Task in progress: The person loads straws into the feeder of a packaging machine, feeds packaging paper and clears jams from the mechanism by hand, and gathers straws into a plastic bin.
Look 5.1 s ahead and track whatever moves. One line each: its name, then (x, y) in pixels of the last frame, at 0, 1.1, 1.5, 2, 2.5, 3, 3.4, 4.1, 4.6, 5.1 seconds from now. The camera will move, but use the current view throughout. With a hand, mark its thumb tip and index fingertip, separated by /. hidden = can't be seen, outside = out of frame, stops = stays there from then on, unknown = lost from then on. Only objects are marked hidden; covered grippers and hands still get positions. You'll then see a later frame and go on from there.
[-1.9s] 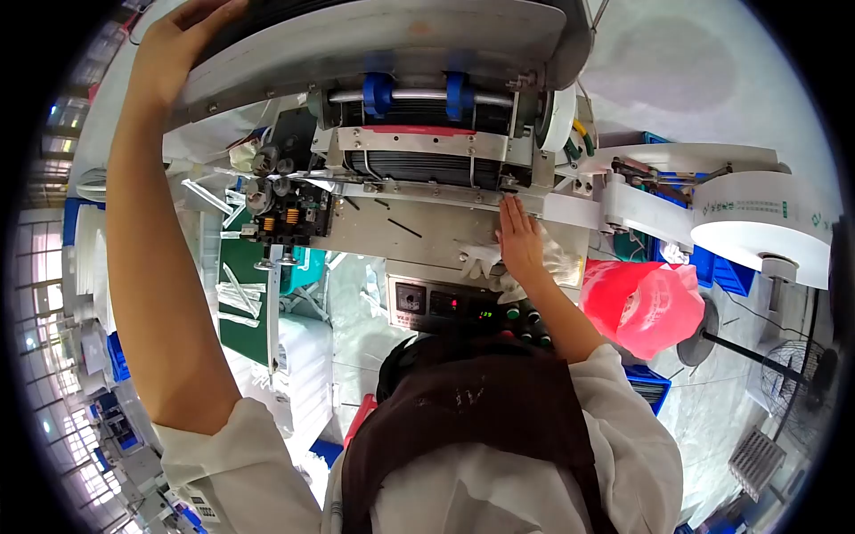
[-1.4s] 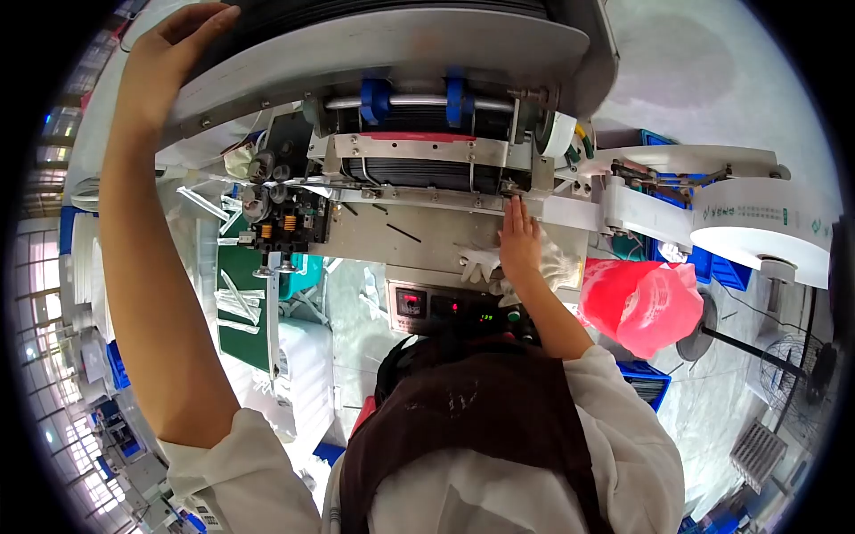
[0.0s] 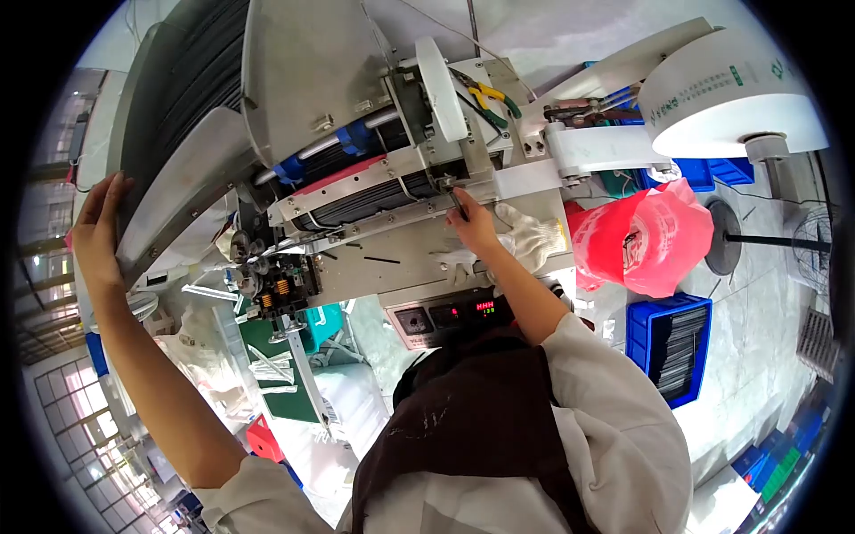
bunch of black straws: (458, 204) (478, 210) (520, 270) (528, 281) (520, 285) (511, 293) (515, 295) (521, 307) (499, 339) (481, 366)
right hand: (453, 212)/(457, 191) (458, 217)/(457, 205) (517, 253)/(506, 259) (500, 292)/(496, 292) (492, 298)/(489, 296) (485, 305)/(483, 301) (487, 310)/(486, 305) (493, 323)/(492, 316) (476, 346)/(478, 338) (465, 374)/(471, 367)

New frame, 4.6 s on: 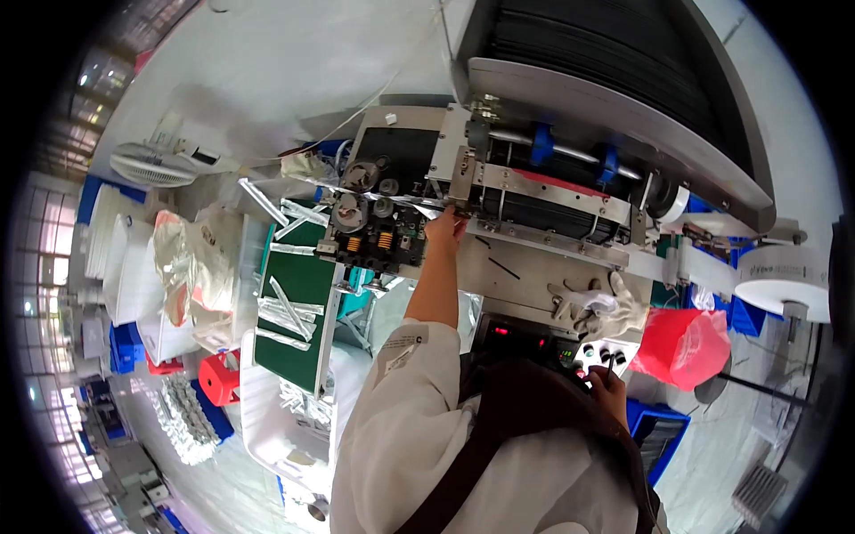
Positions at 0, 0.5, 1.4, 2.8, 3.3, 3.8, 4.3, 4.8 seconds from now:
bunch of black straws: (610, 375) (581, 393) (552, 288) (378, 245) (294, 188) (298, 201) (262, 202) (337, 199)
torn length of white wrapper paper: hidden hidden hidden (313, 200) (311, 193) (337, 195) (312, 203) (336, 169)
left hand: (450, 207)/(455, 214) (446, 207)/(447, 213) (546, 359)/(541, 358) (296, 204)/(293, 203) (299, 204)/(302, 206) (350, 145)/(345, 151) (346, 145)/(343, 149) (319, 161)/(324, 189)
right hand: (594, 374)/(591, 369) (569, 396)/(568, 392) (552, 299)/(545, 301) (368, 236)/(367, 238) (308, 199)/(310, 194) (311, 206)/(313, 205) (277, 206)/(281, 206) (294, 197)/(300, 188)

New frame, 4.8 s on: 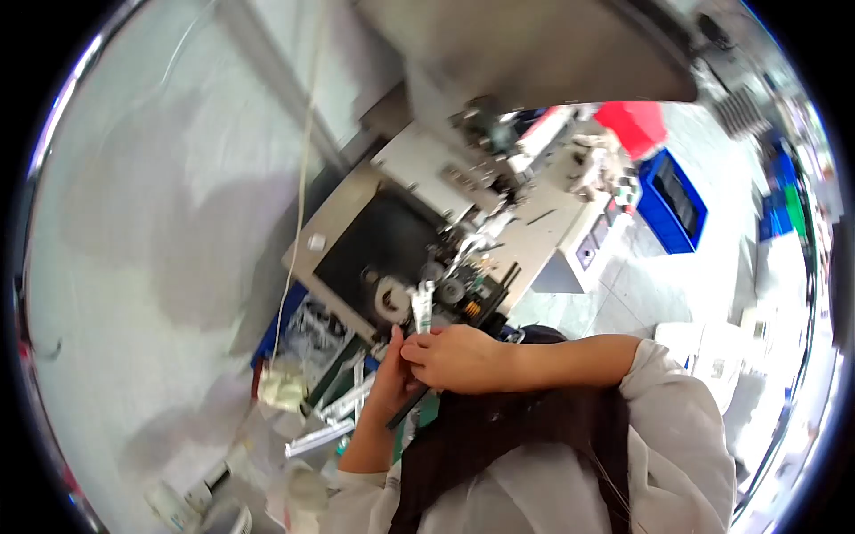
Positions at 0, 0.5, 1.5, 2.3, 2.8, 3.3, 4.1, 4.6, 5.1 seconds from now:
bunch of black straws: (478, 320) (631, 280) (628, 287) (622, 283) hidden hidden hidden hidden hidden
torn length of white wrapper paper: (422, 310) (593, 337) (591, 305) (528, 369) (505, 374) hidden hidden hidden hidden
left hand: (392, 329)/(433, 339) (580, 345)/(575, 362) (563, 341)/(562, 349) (513, 365)/(515, 362) (498, 396)/(495, 385) (341, 506)/(334, 508) (241, 492)/(224, 497) (351, 309)/(343, 296) (457, 247)/(450, 245)
right hand: (437, 378)/(426, 367) (618, 283)/(603, 299) (625, 267)/(608, 272) (619, 289)/(614, 308) outside outside (661, 24)/(662, 25) (693, 181)/(683, 160) (485, 245)/(479, 259)

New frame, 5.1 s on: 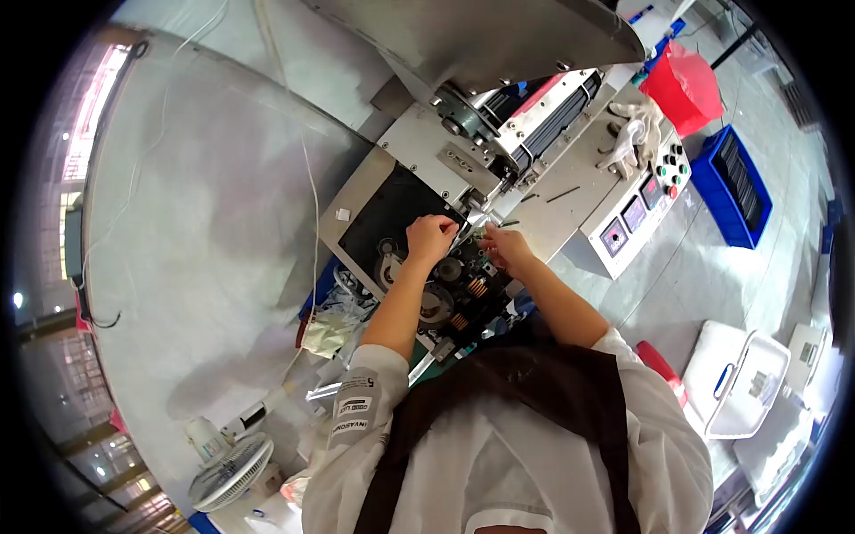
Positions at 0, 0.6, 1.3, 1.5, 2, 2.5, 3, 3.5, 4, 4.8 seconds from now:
white packaging paper strip: (470, 227) (469, 229) (465, 232) (464, 231) (464, 231) (463, 234) (463, 233) (457, 240) (474, 217) (450, 229)
left hand: (455, 227)/(450, 224) (463, 235)/(457, 233) (450, 242)/(445, 237) (449, 242)/(445, 239) (447, 244)/(444, 240) (447, 252)/(447, 244) (447, 251)/(443, 250) (440, 251)/(439, 250) (329, 257)/(322, 254) (333, 263)/(338, 274)
right hand: (486, 226)/(484, 238) (471, 230)/(475, 239) (468, 233)/(469, 240) (468, 236)/(469, 240) (468, 235)/(469, 240) (469, 235)/(469, 241) (468, 235)/(469, 242) (467, 239)/(468, 236) (452, 248)/(449, 248) (444, 249)/(438, 247)

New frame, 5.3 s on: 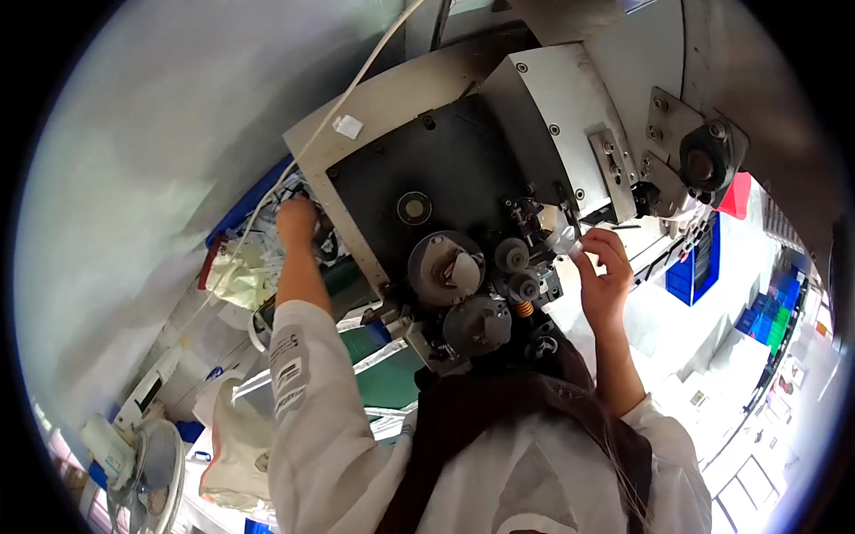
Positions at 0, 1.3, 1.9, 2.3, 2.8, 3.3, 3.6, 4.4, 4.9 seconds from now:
white packaging paper strip: (564, 240) (535, 250) (517, 246) (526, 241) (530, 244) (519, 249) (517, 248) (517, 239) (509, 249)
long black straw fragment: (625, 227) (625, 227) (625, 227) (619, 228) (599, 223) hidden hidden (784, 245) hidden
short black straw fragment: (604, 218) (604, 218) (604, 218) (604, 218) (603, 215) hidden hidden (792, 243) hidden
short black straw fragment: (577, 238) (577, 238) (577, 238) (577, 238) (577, 238) (577, 238) (569, 233) (797, 244) hidden
left hand: (302, 194)/(295, 209) (483, 353)/(482, 346) (467, 341)/(468, 339) (474, 338)/(477, 331) (479, 342)/(484, 334) (475, 341)/(480, 333) (469, 338)/(473, 332) (463, 333)/(461, 328) (464, 329)/(464, 324)
right hand: (575, 256)/(574, 250) (496, 345)/(497, 335) (601, 341)/(600, 329) (633, 236)/(632, 227) (612, 233)/(611, 220) (601, 243)/(599, 235) (574, 248)/(571, 242) (788, 254)/(798, 255) (663, 289)/(678, 280)

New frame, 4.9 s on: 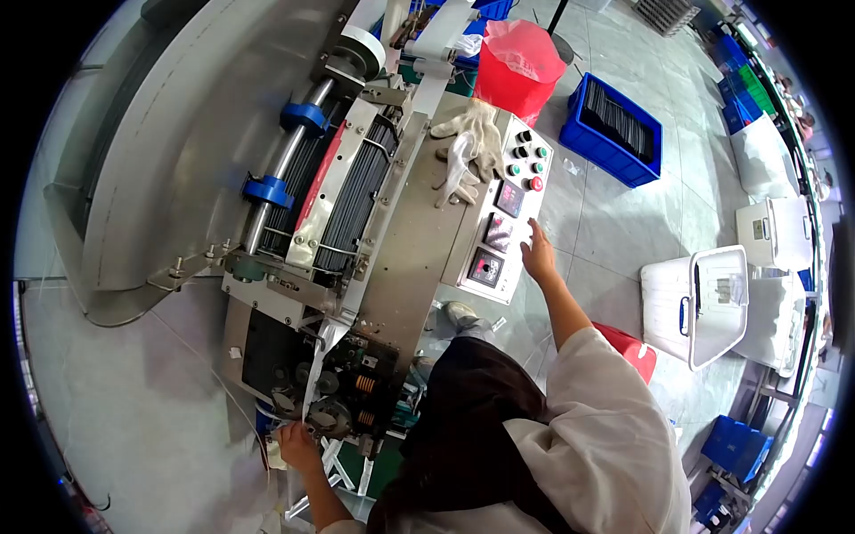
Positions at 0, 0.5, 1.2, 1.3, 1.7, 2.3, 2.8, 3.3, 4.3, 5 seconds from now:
white packaging paper strip: (318, 363) (320, 355) (316, 370) (317, 367) (312, 391) (315, 382) (313, 390) stops
left hand: (303, 427)/(302, 425) (300, 427)/(299, 425) (298, 435)/(296, 432) (296, 435)/(294, 433) (289, 464)/(290, 464) (301, 475)/(295, 477) (308, 470)/(306, 474) (262, 447)/(263, 447) (238, 360)/(237, 361) (251, 294)/(249, 291)
right hand: (522, 243)/(531, 218) (514, 197)/(517, 169) (507, 312)/(510, 287) (516, 347)/(521, 324) (508, 335)/(515, 314) (527, 215)/(542, 189) (535, 206)/(529, 181) (520, 324)/(520, 305) (482, 364)/(485, 359) (485, 368)/(486, 362)

